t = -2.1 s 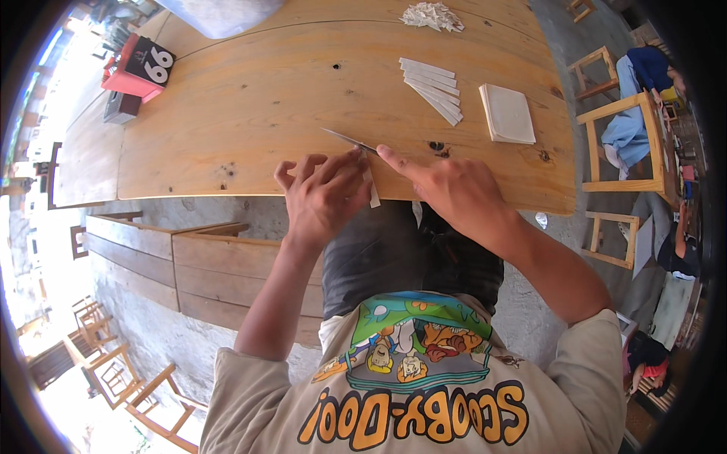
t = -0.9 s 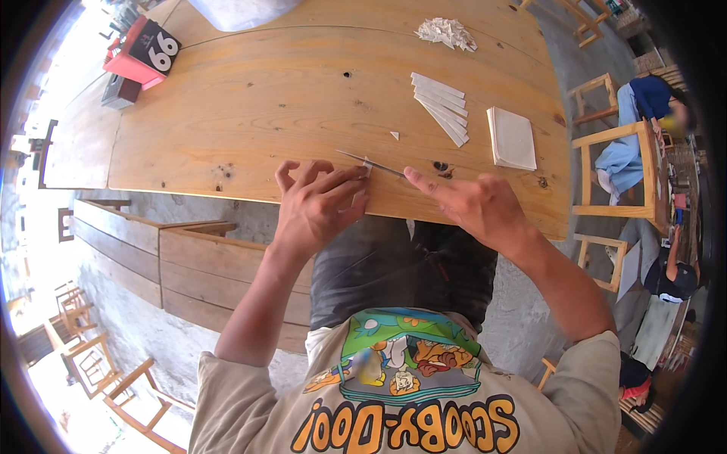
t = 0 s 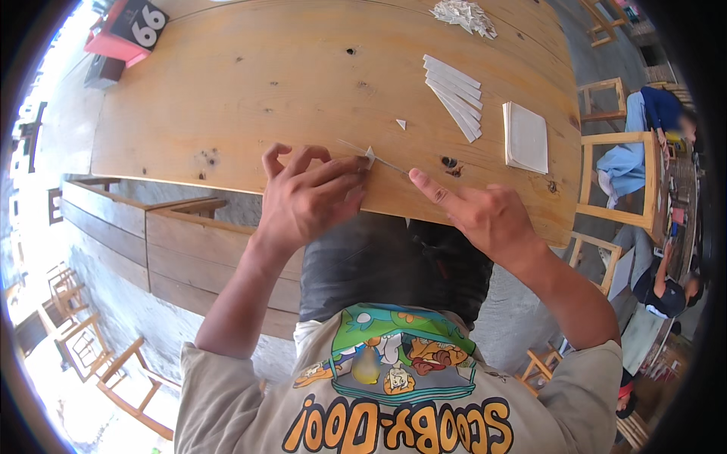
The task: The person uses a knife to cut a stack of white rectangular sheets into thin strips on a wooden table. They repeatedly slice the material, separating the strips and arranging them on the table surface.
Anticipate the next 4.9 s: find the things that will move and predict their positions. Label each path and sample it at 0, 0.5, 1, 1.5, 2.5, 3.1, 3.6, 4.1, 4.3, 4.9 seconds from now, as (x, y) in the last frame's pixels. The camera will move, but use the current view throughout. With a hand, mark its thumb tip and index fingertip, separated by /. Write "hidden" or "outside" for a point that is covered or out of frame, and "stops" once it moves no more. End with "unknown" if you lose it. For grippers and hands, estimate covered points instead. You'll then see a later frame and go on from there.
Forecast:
kitchen knife with dark handle: (409, 175) (446, 165) (424, 198) (415, 183) (415, 170) (427, 163) (427, 175) (426, 171) (427, 170) (426, 164)
thin white strip: (368, 165) (362, 181) (362, 183) (364, 177) (376, 176) (377, 176) (370, 154) stops
left hand: (352, 189)/(357, 178) (343, 204)/(365, 179) (345, 205)/(363, 181) (334, 201)/(356, 187) (360, 202)/(369, 176) (385, 186)/(372, 169) (368, 188)/(364, 177) (366, 190)/(364, 175) (365, 189)/(364, 175) (361, 180)/(362, 170)
right hand: (457, 205)/(414, 170) (467, 189)/(442, 144) (450, 222)/(427, 182) (442, 210)/(419, 167) (462, 207)/(424, 166) (459, 197)/(431, 151) (463, 205)/(433, 164) (467, 203)/(431, 166) (469, 200)/(430, 165) (466, 194)/(431, 158)

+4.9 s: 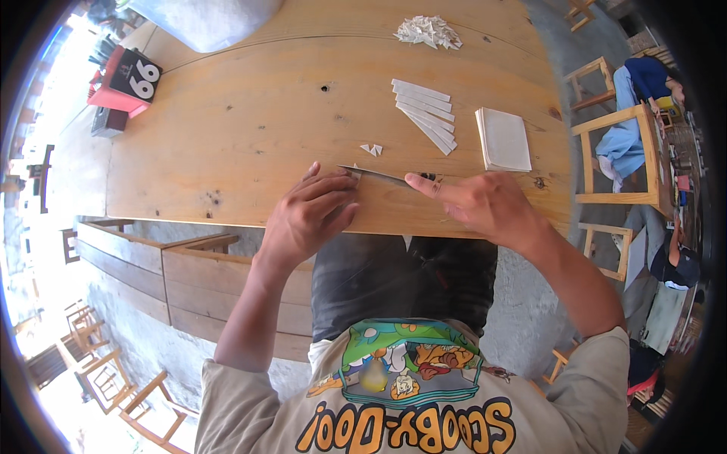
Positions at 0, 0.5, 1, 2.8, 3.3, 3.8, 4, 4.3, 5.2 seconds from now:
kitchen knife with dark handle: (409, 183) (423, 180) (404, 200) (409, 194) (408, 196) (426, 187) (408, 212) (402, 206) (408, 189)
thin white strip: (356, 179) (351, 195) (363, 199) (358, 189) (359, 188) (359, 199) stops
left hand: (351, 206)/(350, 196) (338, 205)/(350, 190) (356, 212)/(356, 200) (350, 211)/(354, 195) (347, 214)/(353, 198) (345, 214)/(353, 197) (350, 220)/(358, 203) (351, 219)/(357, 202) (363, 212)/(358, 196)
right hand: (452, 204)/(411, 176) (442, 199)/(417, 161) (437, 225)/(407, 191) (450, 217)/(412, 191) (453, 217)/(413, 190) (447, 211)/(423, 171) (443, 238)/(413, 202) (435, 239)/(408, 202) (450, 212)/(415, 178)

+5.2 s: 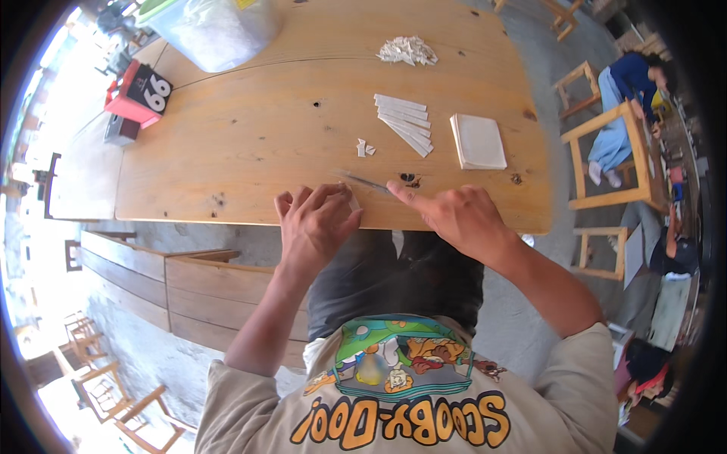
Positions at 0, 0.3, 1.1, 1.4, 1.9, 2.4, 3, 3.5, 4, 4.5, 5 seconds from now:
kitchen knife with dark handle: (392, 191) (418, 181) (387, 191) (388, 188) (385, 188) (400, 175) (392, 209) (390, 209) (406, 180) (401, 204) (399, 203)
left hand: (352, 213)/(347, 199) (352, 213)/(348, 201) (351, 217)/(343, 210) stops
right hand: (432, 211)/(398, 180) (434, 194)/(422, 166) (393, 197)/(406, 192) (395, 196)/(407, 190) (398, 193)/(406, 189) (410, 188)/(418, 184) (408, 219)/(412, 216) (414, 221)/(415, 219) (420, 189)/(425, 185) (419, 210)/(424, 207) (421, 209)/(425, 206)

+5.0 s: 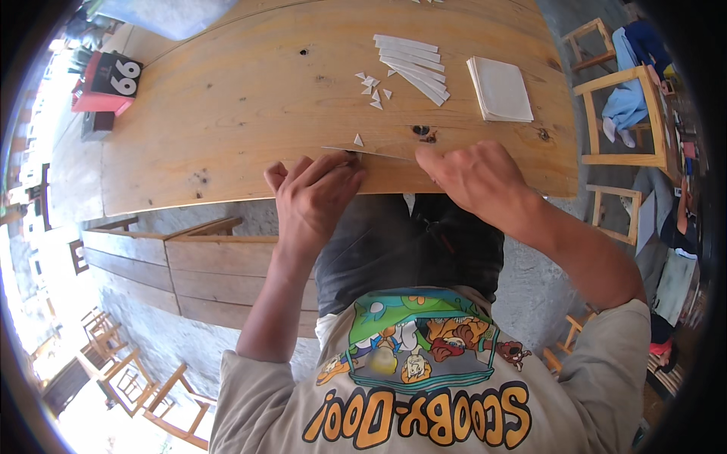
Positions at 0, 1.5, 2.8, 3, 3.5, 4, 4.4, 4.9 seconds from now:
kitchen knife with dark handle: (411, 160) (420, 167) (424, 156) (425, 157) (425, 152) (426, 152) (425, 142) (428, 168)
thin white strip: (357, 159) (368, 151) (370, 158) (370, 158) (371, 158) (371, 159) (371, 159) (378, 149)
left hand: (355, 177)/(351, 173) (367, 189)/(367, 167) (353, 191)/(366, 172) (353, 194)/(367, 172) (346, 193)/(366, 171) (350, 192)/(367, 169) (351, 192)/(368, 168) (373, 197)/(376, 157)
right hand: (436, 166)/(441, 163) (444, 180)/(450, 180) (444, 160)/(452, 156) (448, 157)/(448, 156) (447, 151)/(453, 149) (452, 147)/(449, 146) (447, 140)/(447, 135) (443, 176)/(452, 173)

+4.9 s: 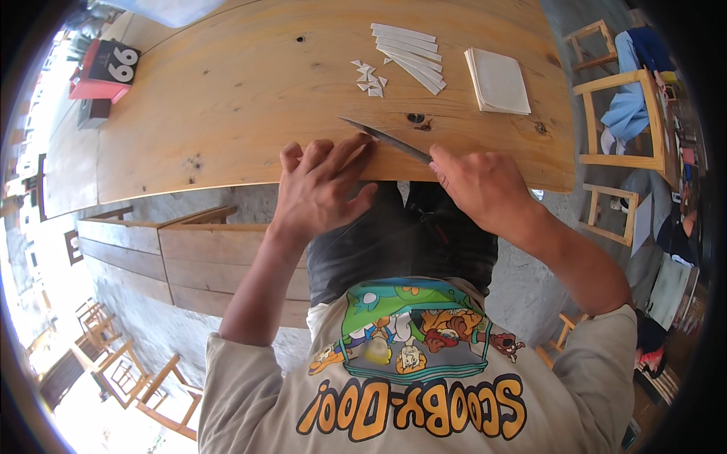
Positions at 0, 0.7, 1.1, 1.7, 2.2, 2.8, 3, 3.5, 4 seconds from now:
kitchen knife with dark handle: (423, 157) (422, 159) (420, 160) (417, 154) (443, 112) (523, 107) (521, 109) stops
left hand: (366, 186)/(371, 145) (363, 186)/(370, 147) (364, 185)/(368, 148) (360, 177)/(365, 149) (361, 159)/(361, 126) (381, 67)/(350, 1) (379, 49)/outside outside outside
right hand: (437, 165)/(447, 163) (441, 169)/(447, 167) (444, 172)/(446, 172) (443, 169)/(445, 163) (453, 122)/(454, 135) (532, 98)/(516, 112) (530, 99)/(514, 113) (524, 98)/(510, 114) (523, 99)/(511, 113)

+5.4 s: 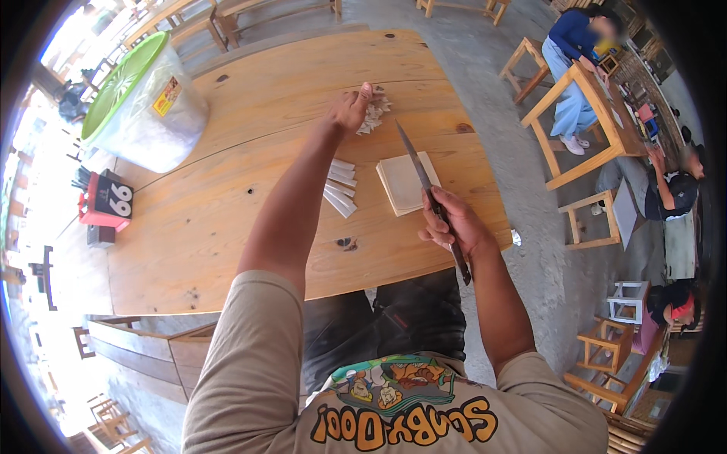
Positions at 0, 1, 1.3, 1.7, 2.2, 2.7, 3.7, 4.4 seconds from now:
kitchen knife with dark handle: (432, 195) (433, 195) (434, 198) (431, 199) (431, 197) (438, 198) (421, 211) (383, 258)
thin white strip: hidden hidden hidden hidden hidden (336, 182) (328, 228) (302, 248)
heap of white cut pieces: (370, 112) (376, 132) stops
left hand: (370, 81)/(380, 96) (355, 106)/(371, 113) (334, 96)/(357, 103) (364, 108)/(361, 105) (307, 174)/(310, 149) (313, 186)/(313, 179) (301, 235)/(300, 228) (281, 265)/(276, 260)
right hand: (434, 184)/(427, 204) (436, 183)/(428, 203) (436, 183)/(428, 204) (431, 182)/(423, 203) (435, 183)/(425, 203) (441, 181)/(431, 199) (421, 210)/(417, 226) (387, 262)/(391, 251)

